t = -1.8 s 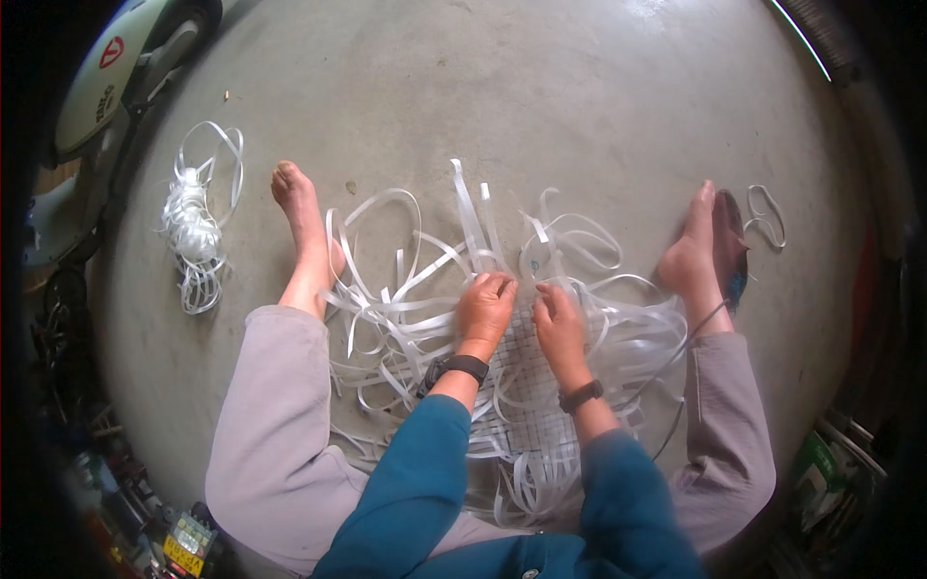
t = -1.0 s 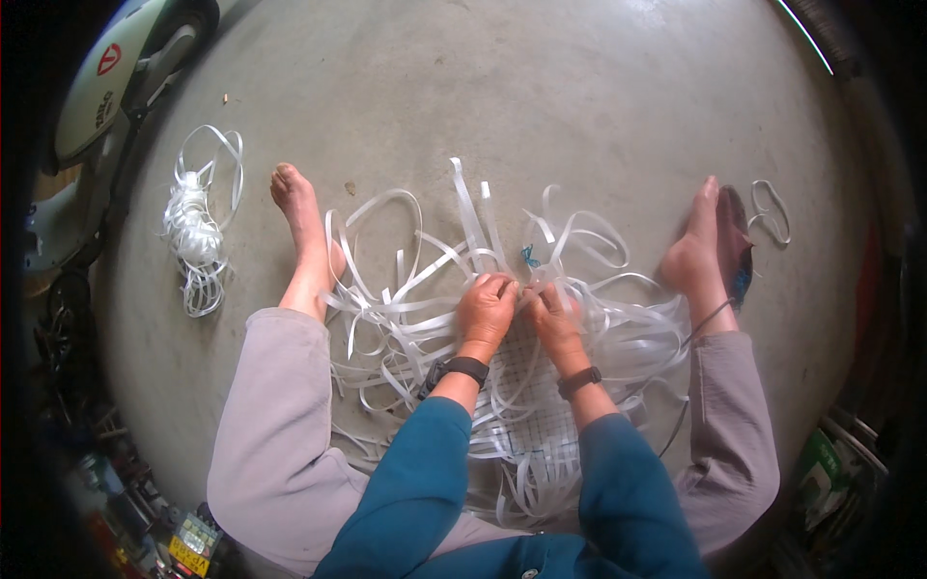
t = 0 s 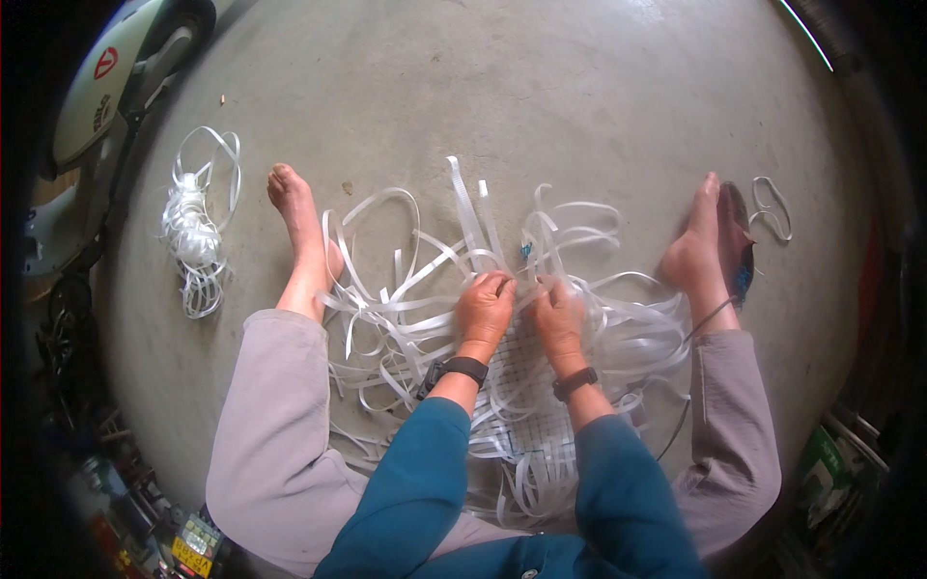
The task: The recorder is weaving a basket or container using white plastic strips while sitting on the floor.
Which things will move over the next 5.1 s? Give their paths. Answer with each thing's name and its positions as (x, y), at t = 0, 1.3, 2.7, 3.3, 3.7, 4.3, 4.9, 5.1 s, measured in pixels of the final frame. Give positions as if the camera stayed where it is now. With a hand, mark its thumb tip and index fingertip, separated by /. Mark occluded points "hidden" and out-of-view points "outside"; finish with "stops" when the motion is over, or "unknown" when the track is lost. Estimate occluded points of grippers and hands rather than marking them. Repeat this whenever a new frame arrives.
right hand: (544, 289)/(545, 282) (529, 299)/(536, 292) (538, 292)/(541, 290) (552, 297)/(553, 294) (551, 301)/(553, 292) (547, 296)/(549, 289) (529, 279)/(550, 263) (533, 277)/(550, 268)

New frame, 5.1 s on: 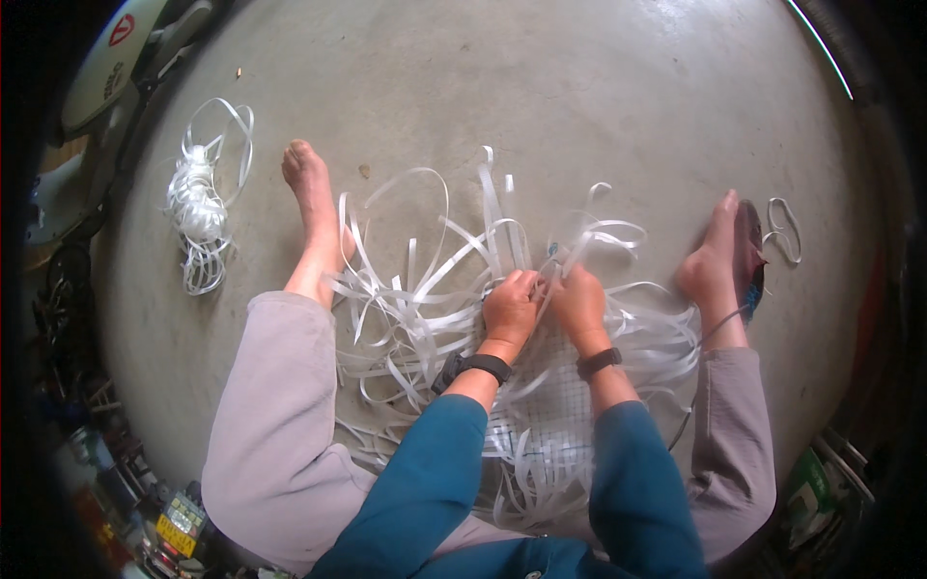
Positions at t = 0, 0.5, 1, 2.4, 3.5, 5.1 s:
small blue clip: (552, 250) (561, 255) hidden (597, 287) hidden (581, 193)
left hand: (302, 142)/(288, 154) (514, 262)/(505, 250) (548, 292)/(539, 284) (553, 293)/(543, 284) (551, 289)/(542, 281) (562, 296)/(544, 284)
right hand: (550, 277)/(567, 269) (558, 276)/(565, 273) (569, 282)/(567, 282) (574, 295)/(572, 291) (569, 306)/(574, 311) (573, 209)/(566, 203)

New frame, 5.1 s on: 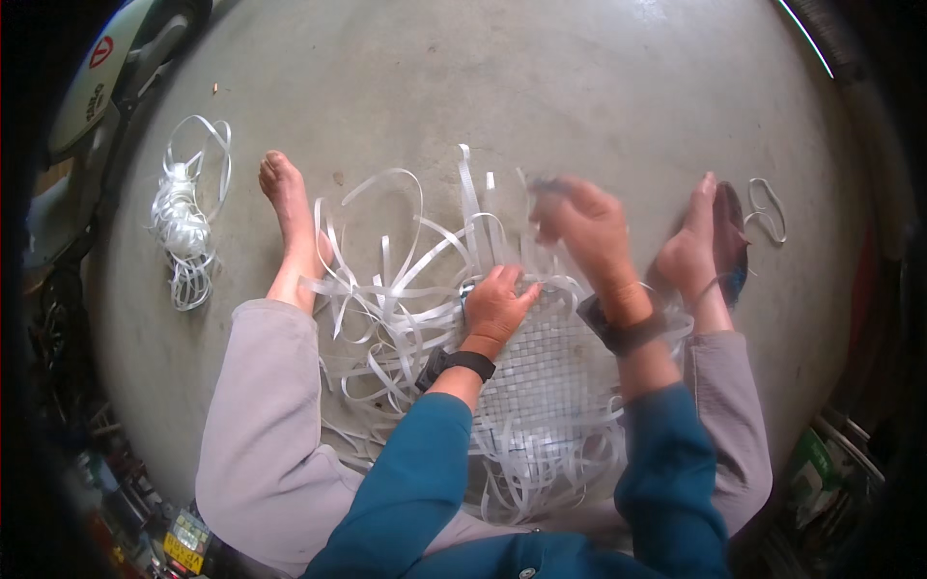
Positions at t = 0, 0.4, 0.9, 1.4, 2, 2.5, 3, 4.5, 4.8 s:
white plastic strip woven basket: (540, 376) (542, 376) (531, 380) (529, 381) (528, 382) (525, 382) stops
small blue clip: (547, 185) (542, 240) (533, 259) stops
left hand: (539, 289)/(521, 278) (540, 287)/(522, 278) (536, 287)/(520, 277) (533, 287)/(520, 276) (529, 289)/(520, 276) (526, 288)/(521, 275) (532, 286)/(521, 275) (519, 287)/(517, 276) (520, 287)/(517, 274)
right hand: (540, 201)/(533, 196) (563, 251)/(557, 252) (544, 307)/(546, 302) (557, 290)/(556, 280) (557, 294)/(557, 285) (550, 304)/(549, 286) (550, 307)/(551, 284) (536, 312)/(539, 284) (533, 313)/(533, 289)

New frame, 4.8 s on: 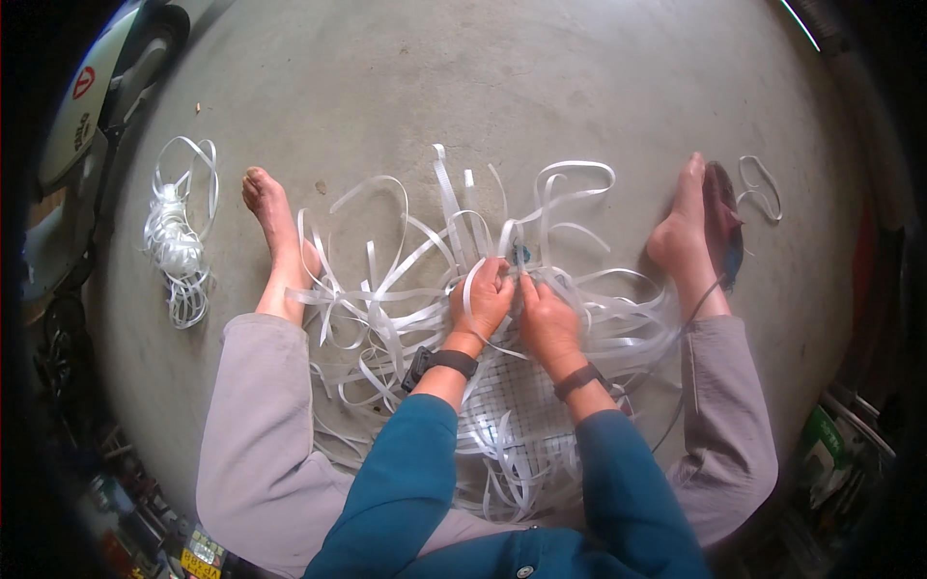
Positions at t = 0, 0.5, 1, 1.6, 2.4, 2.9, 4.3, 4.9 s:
right hand: (525, 308)/(524, 283) (530, 308)/(524, 284) (541, 306)/(536, 280) (553, 297)/(552, 283) (545, 278)/(547, 265) (544, 255)/(548, 242) (567, 264)/(569, 263) (559, 274)/(561, 271)

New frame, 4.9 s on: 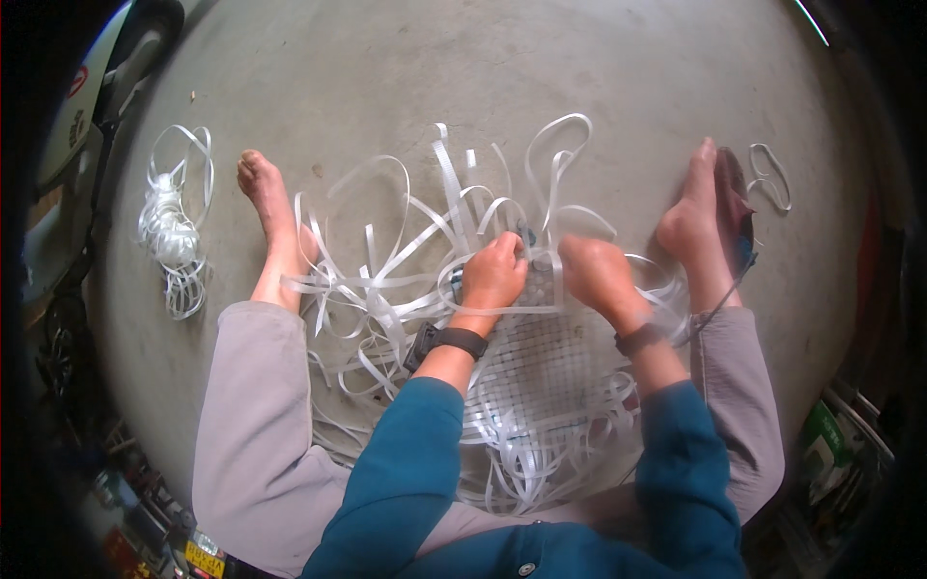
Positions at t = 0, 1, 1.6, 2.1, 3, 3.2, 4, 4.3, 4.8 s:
right hand: (568, 258)/(570, 255) (544, 241)/(541, 233) (528, 232)/(536, 228) (535, 222)/(542, 220) (528, 224)/(535, 221) (525, 223)/(531, 221) (570, 251)/(571, 247) (567, 242)/(567, 242) (526, 320)/(530, 309)

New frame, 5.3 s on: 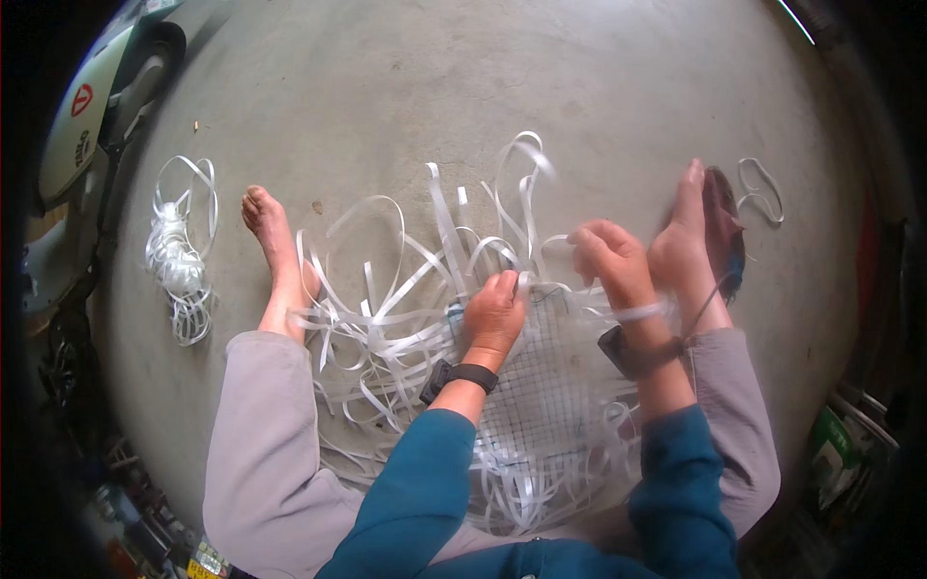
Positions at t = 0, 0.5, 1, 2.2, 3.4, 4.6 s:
right hand: (580, 233)/(572, 243) (619, 259)/(628, 234) (596, 272)/(595, 263) (543, 275)/(550, 272) (583, 255)/(569, 252) (555, 276)/(551, 268)

